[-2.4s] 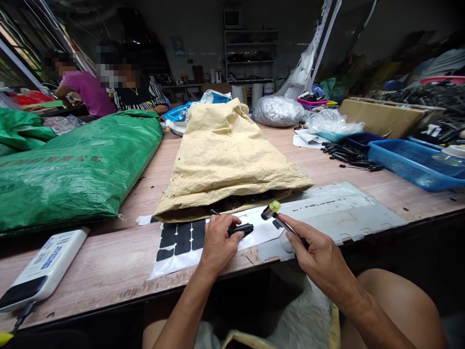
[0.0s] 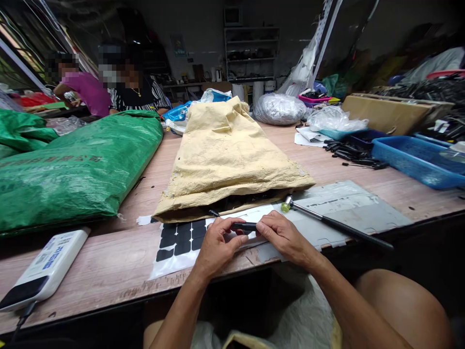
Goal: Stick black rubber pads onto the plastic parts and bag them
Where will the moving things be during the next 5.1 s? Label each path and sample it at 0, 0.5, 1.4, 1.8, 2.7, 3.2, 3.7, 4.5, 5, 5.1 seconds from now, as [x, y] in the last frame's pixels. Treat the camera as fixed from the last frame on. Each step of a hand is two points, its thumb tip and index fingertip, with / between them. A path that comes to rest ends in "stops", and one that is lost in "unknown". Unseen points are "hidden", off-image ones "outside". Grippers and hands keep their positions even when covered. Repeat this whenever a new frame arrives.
small mallet with yellow tip and black handle: [333, 223] [333, 223] [333, 223] [333, 223] [334, 224] [334, 223] [319, 243] [307, 240] [328, 225] [326, 221]
black plastic part: [246, 227] [251, 226] [253, 301] hidden hidden hidden hidden hidden hidden hidden
black plastic part: [214, 213] [214, 213] [214, 213] [214, 213] [209, 211] [246, 230] [247, 229] stops
left hand: [246, 237]/[246, 223] [246, 230]/[246, 229] [256, 310]/[257, 303] [243, 257]/[245, 257] [214, 214]/[206, 218] [244, 233]/[246, 227] [248, 231]/[249, 224] [247, 231]/[249, 226] [244, 222]/[245, 234] [243, 221]/[242, 237]
right hand: [257, 224]/[263, 241] [266, 215]/[264, 235] [267, 215]/[261, 233] [266, 217]/[261, 234] [303, 207]/[303, 202] [303, 210]/[302, 209] [288, 225]/[284, 216] [278, 229]/[263, 213] [299, 215]/[284, 207] [302, 214]/[286, 207]

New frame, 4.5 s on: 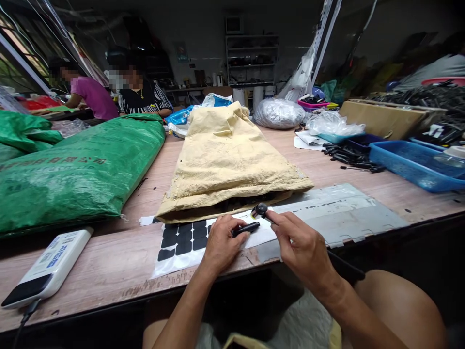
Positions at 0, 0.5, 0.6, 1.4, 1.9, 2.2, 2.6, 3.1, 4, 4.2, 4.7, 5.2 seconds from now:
small mallet with yellow tip and black handle: [304, 239] [325, 226] [323, 223] [323, 223] [323, 223] [323, 223] [323, 223] [323, 223] [325, 224] [321, 227] [289, 246] [294, 254]
black plastic part: [246, 228] [247, 227] [247, 227] [246, 229] [247, 233] [248, 231] [267, 280] hidden hidden hidden hidden hidden
left hand: [246, 232]/[249, 227] [243, 223]/[244, 235] [242, 222]/[242, 238] [248, 233]/[248, 230] [249, 235]/[250, 237] [248, 235]/[249, 236] [263, 284]/[268, 279] [261, 279]/[263, 273] [242, 236]/[240, 229] stops
right hand: [277, 230]/[262, 214] [297, 216]/[282, 209] [300, 216]/[284, 209] [252, 236]/[251, 228] [250, 238]/[260, 241] [250, 238]/[258, 240] [266, 235]/[256, 221] [262, 230]/[255, 225] [302, 217]/[304, 215] [298, 221]/[301, 221] [272, 241]/[255, 219] [276, 241]/[255, 222]

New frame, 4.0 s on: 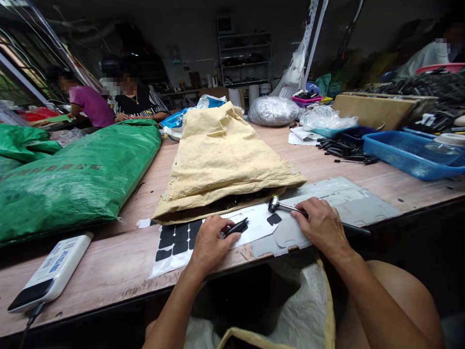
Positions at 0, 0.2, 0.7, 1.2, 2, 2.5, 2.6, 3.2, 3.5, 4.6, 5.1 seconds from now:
small mallet with yellow tip and black handle: [317, 217] [311, 221] [278, 239] [283, 248] [319, 208] stops
black plastic part: [235, 228] [238, 229] [237, 229] [236, 230] [228, 218] [207, 212] [210, 216] [216, 226] hidden hidden hidden
left hand: [237, 233]/[235, 227] [237, 233]/[238, 225] [237, 235]/[237, 227] [236, 235]/[237, 227] [220, 215]/[229, 232] [205, 218]/[212, 216] [209, 221]/[216, 220] [215, 229]/[224, 231] [261, 297]/[261, 298] [220, 206]/[215, 215] [244, 233]/[241, 227]
right hand: [296, 211]/[298, 210] [292, 216]/[294, 216] [264, 236]/[247, 216] [269, 237]/[248, 218] [299, 207]/[293, 201] stops

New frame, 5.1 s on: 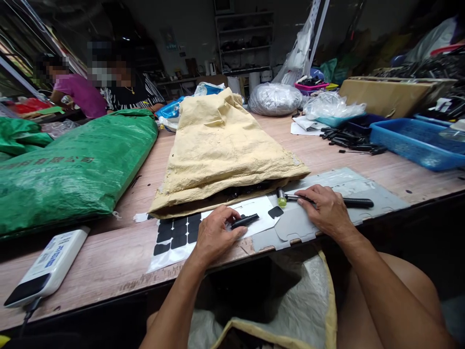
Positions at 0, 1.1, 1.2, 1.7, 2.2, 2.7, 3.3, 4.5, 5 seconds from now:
small mallet with yellow tip and black handle: [324, 201] [296, 223] [296, 226] [320, 206] stops
left hand: [244, 227]/[240, 220] [243, 227]/[239, 220] [242, 227]/[239, 220] [238, 220]/[240, 224] [237, 216]/[235, 231] [238, 219]/[242, 218] [242, 222]/[243, 223] [247, 297]/[250, 292] [222, 204]/[224, 202]
right hand: [301, 198]/[297, 194] [276, 216]/[257, 203] [276, 217]/[257, 206] [299, 202]/[292, 199] [245, 228]/[245, 221] [245, 227]/[254, 226] [246, 226]/[254, 227] [289, 197]/[292, 201] [289, 197]/[293, 201]

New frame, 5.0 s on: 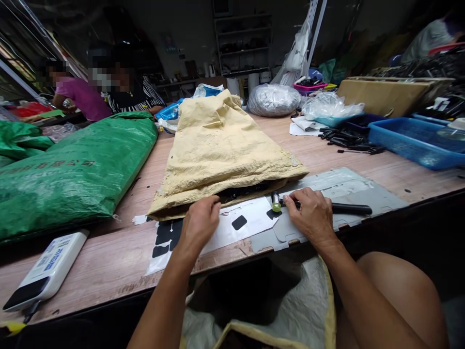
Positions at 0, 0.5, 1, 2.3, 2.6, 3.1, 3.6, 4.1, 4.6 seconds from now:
small mallet with yellow tip and black handle: [321, 207] [322, 205] [320, 206] [290, 231] [317, 219] [321, 210] stops
black plastic part: hidden [207, 199] [240, 220] [234, 222] [237, 211] [236, 211] [272, 274] hidden hidden
left hand: [220, 205]/[222, 203] [212, 203]/[207, 207] [235, 226]/[235, 221] [238, 225]/[238, 220] [230, 211]/[233, 224] [225, 208]/[231, 224] [255, 269]/[260, 265] [263, 245]/[269, 239] [270, 196]/[274, 194]
right hand: [288, 197]/[291, 201] [288, 197]/[291, 202] [290, 203]/[289, 200] [263, 219]/[251, 207] [287, 208]/[276, 197] [295, 207]/[282, 200] [293, 207]/[283, 200] stops

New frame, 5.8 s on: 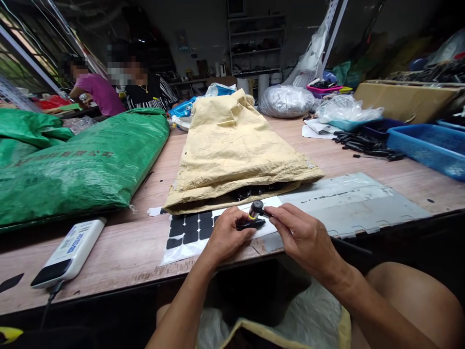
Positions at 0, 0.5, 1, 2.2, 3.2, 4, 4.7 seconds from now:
small mallet with yellow tip and black handle: [309, 231] [318, 233] [335, 210] stops
black plastic part: [251, 224] [252, 224] [253, 220] [257, 221] [254, 221] [254, 219] [285, 279]
left hand: [253, 229]/[254, 224] [253, 231]/[254, 224] [251, 221]/[252, 224] [252, 219]/[255, 222] [251, 219]/[254, 221] [249, 214]/[248, 228] [275, 275]/[281, 266]
right hand: [277, 220]/[264, 210] [283, 219]/[269, 208] [306, 205]/[298, 201] [255, 229]/[257, 221] [252, 225]/[258, 220] [252, 226]/[257, 217] [305, 197]/[307, 203]

